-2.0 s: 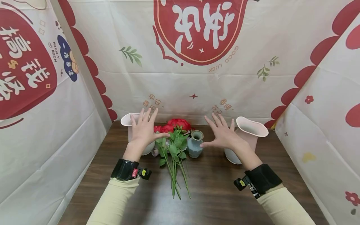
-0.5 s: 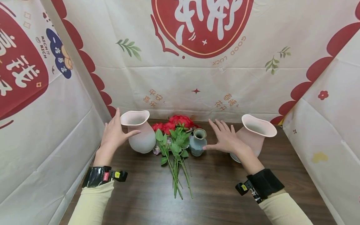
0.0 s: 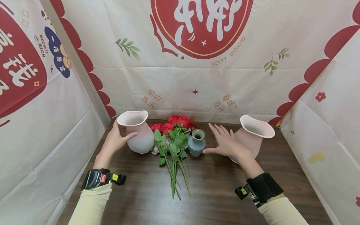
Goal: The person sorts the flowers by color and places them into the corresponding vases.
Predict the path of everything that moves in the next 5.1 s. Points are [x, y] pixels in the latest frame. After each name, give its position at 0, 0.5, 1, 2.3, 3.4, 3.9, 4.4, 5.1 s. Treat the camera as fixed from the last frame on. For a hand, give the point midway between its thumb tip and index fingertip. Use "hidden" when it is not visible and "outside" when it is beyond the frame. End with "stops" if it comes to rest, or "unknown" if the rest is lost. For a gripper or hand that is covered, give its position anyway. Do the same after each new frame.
red rose with leafy stem: [164, 150] [164, 150] [164, 150] [164, 150] [162, 150] [163, 150] [165, 148] [170, 137]
right hand: [212, 137] [214, 138] [216, 135] [180, 156] [170, 164] [172, 166] [176, 162] [181, 153]

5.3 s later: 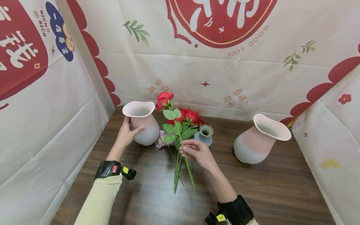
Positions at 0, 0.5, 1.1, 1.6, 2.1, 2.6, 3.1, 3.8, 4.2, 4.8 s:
red rose with leafy stem: [177, 128] [177, 113] [173, 101] [166, 83] [159, 61] [150, 60] [143, 67] [144, 103] stops
right hand: [188, 146] [185, 131] [179, 119] [170, 102] [162, 84] [154, 82] [148, 86] [160, 95] [167, 98] [173, 109]

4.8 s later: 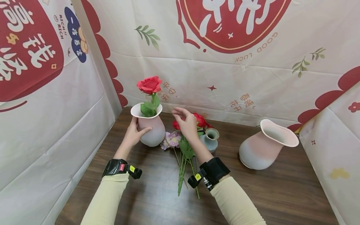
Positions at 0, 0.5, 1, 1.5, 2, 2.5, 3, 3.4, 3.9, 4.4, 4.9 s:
red rose with leafy stem: [186, 148] [186, 148] [186, 148] [186, 148] [186, 148] [186, 148] [191, 143] [193, 143] [194, 136] [195, 132] [192, 127]
right hand: [180, 111] [183, 123] [184, 136] [196, 148] [201, 157] [193, 165] [192, 165] [192, 164] [193, 161] [193, 158] [192, 154]

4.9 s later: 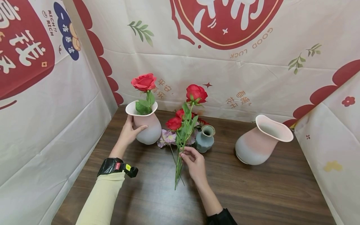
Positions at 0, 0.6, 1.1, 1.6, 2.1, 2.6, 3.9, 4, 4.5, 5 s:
red rose with leafy stem: [187, 126] [180, 115] [177, 104] [173, 86] [163, 64] [156, 57] [137, 58] [136, 58] [134, 95] [137, 108]
right hand: [187, 152] [182, 142] [177, 131] [172, 116] [165, 98] [158, 91] [146, 88] [146, 88] [149, 94] [160, 96]

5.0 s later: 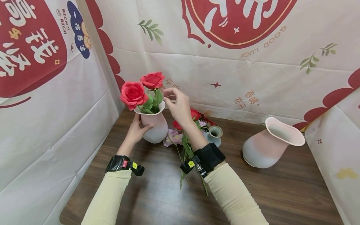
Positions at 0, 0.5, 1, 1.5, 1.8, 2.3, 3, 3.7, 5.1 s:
right hand: [169, 95] [180, 100] [185, 108] [188, 115] [190, 119] [192, 127] [201, 135] [203, 151] [202, 162]

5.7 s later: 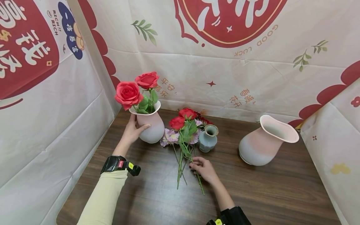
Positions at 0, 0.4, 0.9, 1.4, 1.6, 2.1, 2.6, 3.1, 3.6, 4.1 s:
red rose with leafy stem: [185, 148] [185, 149] [184, 149] [184, 149] [184, 147] [184, 143] [183, 138] [182, 133] [180, 126] [177, 113]
right hand: [197, 162] [197, 163] [196, 164] [195, 163] [196, 163] [195, 159] [194, 155] [193, 150] [190, 141] [185, 128]

